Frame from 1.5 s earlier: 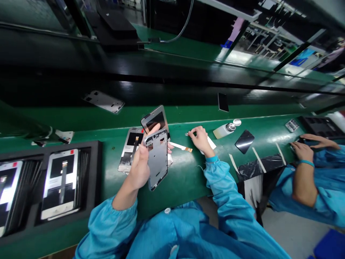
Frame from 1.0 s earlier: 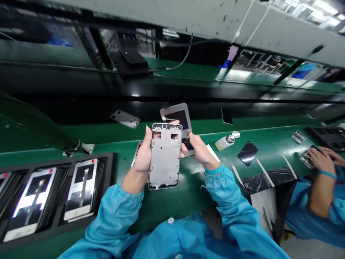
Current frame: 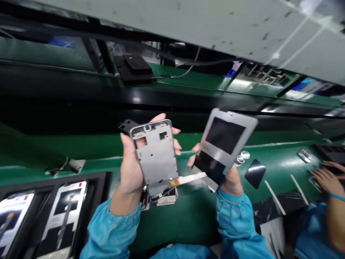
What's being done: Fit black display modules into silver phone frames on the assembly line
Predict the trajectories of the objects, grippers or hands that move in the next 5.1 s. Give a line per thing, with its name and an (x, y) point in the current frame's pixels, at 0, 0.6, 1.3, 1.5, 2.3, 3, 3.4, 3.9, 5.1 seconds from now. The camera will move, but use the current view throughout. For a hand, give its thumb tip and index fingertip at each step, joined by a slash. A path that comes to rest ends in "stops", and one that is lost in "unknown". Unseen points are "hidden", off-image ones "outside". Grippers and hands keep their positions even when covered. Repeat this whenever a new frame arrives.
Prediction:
silver phone frame: (156, 160) (146, 144) (156, 149) (162, 159) (163, 181) (158, 159) (156, 155) (169, 151) (172, 152)
black display module: (224, 149) (198, 145) (181, 148) (210, 152) (217, 147) (223, 142) (227, 139) (189, 142) (173, 150)
left hand: (123, 125)/(164, 116) (98, 120)/(131, 101) (97, 127)/(141, 112) (127, 143)/(155, 121) (91, 185)/(159, 135) (130, 118)/(158, 115) (145, 118)/(159, 111) (153, 147)/(157, 122) (167, 147)/(173, 127)
right hand: (233, 174)/(202, 145) (196, 182)/(195, 146) (184, 190)/(186, 148) (202, 197)/(199, 151) unknown

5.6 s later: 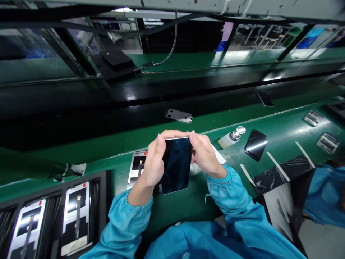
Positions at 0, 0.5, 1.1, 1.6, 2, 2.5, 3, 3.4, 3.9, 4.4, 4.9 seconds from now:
silver phone frame: (176, 165) (179, 166) (174, 163) (136, 144) (133, 145) (130, 144) (126, 144) (125, 142) (121, 144) (129, 146) (111, 149)
black display module: (176, 165) (179, 166) (174, 163) (136, 144) (133, 145) (130, 144) (126, 144) (125, 142) (121, 144) (129, 146) (111, 149)
white wiping cloth: (218, 155) (218, 155) (218, 155) (218, 155) (218, 155) (218, 155) (218, 155) (213, 160) (160, 177) (164, 187) (181, 177)
left hand: (161, 134)/(186, 139) (167, 145)/(191, 137) (164, 124)/(180, 132) (94, 119)/(117, 114) (86, 124)/(111, 118) (94, 131)/(103, 111) (78, 138)/(83, 120) (76, 140)/(81, 122) (76, 152)/(67, 129) (84, 150)/(81, 129) (53, 159)/(51, 130)
right hand: (190, 131)/(176, 149) (191, 139)/(190, 158) (182, 128)/(187, 146) (159, 159)/(172, 173) (154, 165)/(171, 179) (153, 178)/(165, 198) (161, 184)/(165, 201) (211, 164)/(220, 170) (158, 182)/(170, 182) (164, 184)/(167, 189) (174, 182)/(174, 173)

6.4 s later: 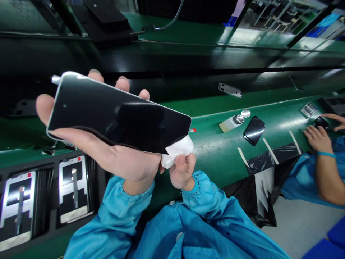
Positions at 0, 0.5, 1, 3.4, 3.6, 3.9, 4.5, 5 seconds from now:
silver phone frame: (119, 115) (134, 116) (131, 117) (232, 90) stops
black display module: (119, 115) (134, 116) (131, 117) (232, 90) stops
white wiping cloth: (178, 150) (191, 139) (184, 159) hidden hidden (202, 142) stops
silver phone frame: (230, 90) (230, 90) (230, 90) (230, 90) (239, 88) (227, 82) (124, 123) (99, 121)
black display module: (254, 130) (254, 130) (254, 130) hidden (247, 133) (252, 128) (259, 146) (199, 191)
left hand: (52, 135)/(21, 101) (56, 120)/(57, 92) (61, 125)/(61, 95) (240, 89)/(239, 70) (243, 88)/(243, 74) (241, 76)/(236, 62) (101, 86)/(137, 79) (28, 86)/(73, 81)
right hand: (175, 158)/(160, 159) (190, 136)/(179, 150) (193, 154)/(186, 170) unknown

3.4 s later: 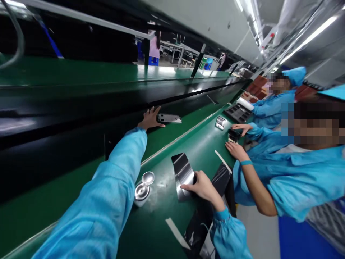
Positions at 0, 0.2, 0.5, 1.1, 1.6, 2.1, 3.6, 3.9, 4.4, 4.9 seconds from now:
silver phone frame: (169, 119) (173, 117) (158, 116) outside hidden outside outside outside outside outside
black display module: hidden (186, 177) (187, 173) (192, 234) hidden hidden outside hidden hidden hidden
left hand: (166, 126)/(158, 107) (169, 123)/(165, 109) (156, 117)/(146, 104) unknown

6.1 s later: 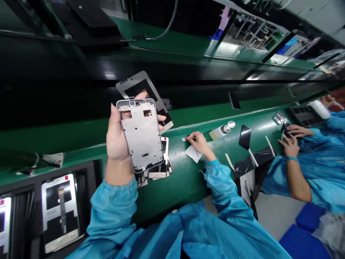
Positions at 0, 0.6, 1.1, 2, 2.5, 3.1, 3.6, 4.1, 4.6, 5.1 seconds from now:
silver phone frame: (141, 135) (153, 142) (154, 139) (147, 135) (145, 135) (137, 132) (152, 140) (156, 142) (155, 133) (172, 158)
black display module: (144, 94) (161, 104) (185, 117) (207, 125) (227, 123) (184, 144) (165, 127) (159, 136) (156, 132) (172, 158)
left hand: (111, 102)/(145, 93) (125, 103)/(160, 99) (125, 106)/(155, 98) (98, 106)/(138, 89) (92, 108)/(134, 87) (81, 103)/(118, 92) (129, 125)/(137, 109) (141, 137)/(143, 119) (151, 125)/(150, 105) (160, 123)/(181, 130)
right hand: (186, 137)/(188, 141) (191, 126)/(191, 132) (191, 121)/(174, 122) (215, 134)/(189, 136) (216, 160)/(195, 137) (186, 177)/(181, 144) (164, 166)/(165, 126) (159, 168)/(158, 130) (157, 164)/(156, 135) (195, 127)/(185, 145)

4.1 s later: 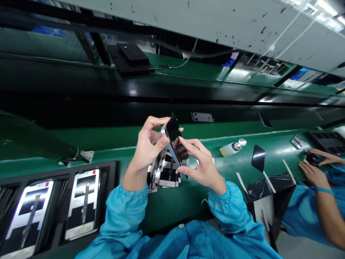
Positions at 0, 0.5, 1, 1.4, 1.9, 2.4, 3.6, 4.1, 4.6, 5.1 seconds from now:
silver phone frame: (174, 147) (181, 139) (209, 164) (212, 169) (204, 155) (196, 153) (238, 118) (220, 113) (225, 109) (225, 109)
black display module: (176, 142) (181, 138) (209, 164) (212, 169) (204, 155) (196, 153) (238, 118) (220, 113) (225, 109) (225, 109)
silver phone frame: (202, 117) (202, 117) (202, 117) (202, 117) (202, 117) (202, 117) (202, 117) (202, 117) (202, 117) (244, 98)
black display module: hidden hidden hidden hidden (260, 153) (260, 153) (260, 153) (252, 152) (255, 152) (279, 152)
left hand: (167, 139)/(168, 126) (175, 130)/(174, 116) (181, 130)/(196, 139) (199, 140)/(205, 144) (162, 115)/(177, 121) (147, 117)/(165, 119) (205, 95)/(201, 97) (206, 106)/(199, 103) (227, 117)/(220, 104) (229, 98)/(218, 86)
right hand: (175, 170)/(177, 137) (172, 167)/(173, 142) (209, 136)/(199, 153) (207, 140)/(206, 158) (197, 153)/(192, 166) (194, 167)/(192, 182) (265, 154)/(257, 160) (247, 156)/(254, 163) (249, 155)/(257, 163) (298, 156)/(291, 163)

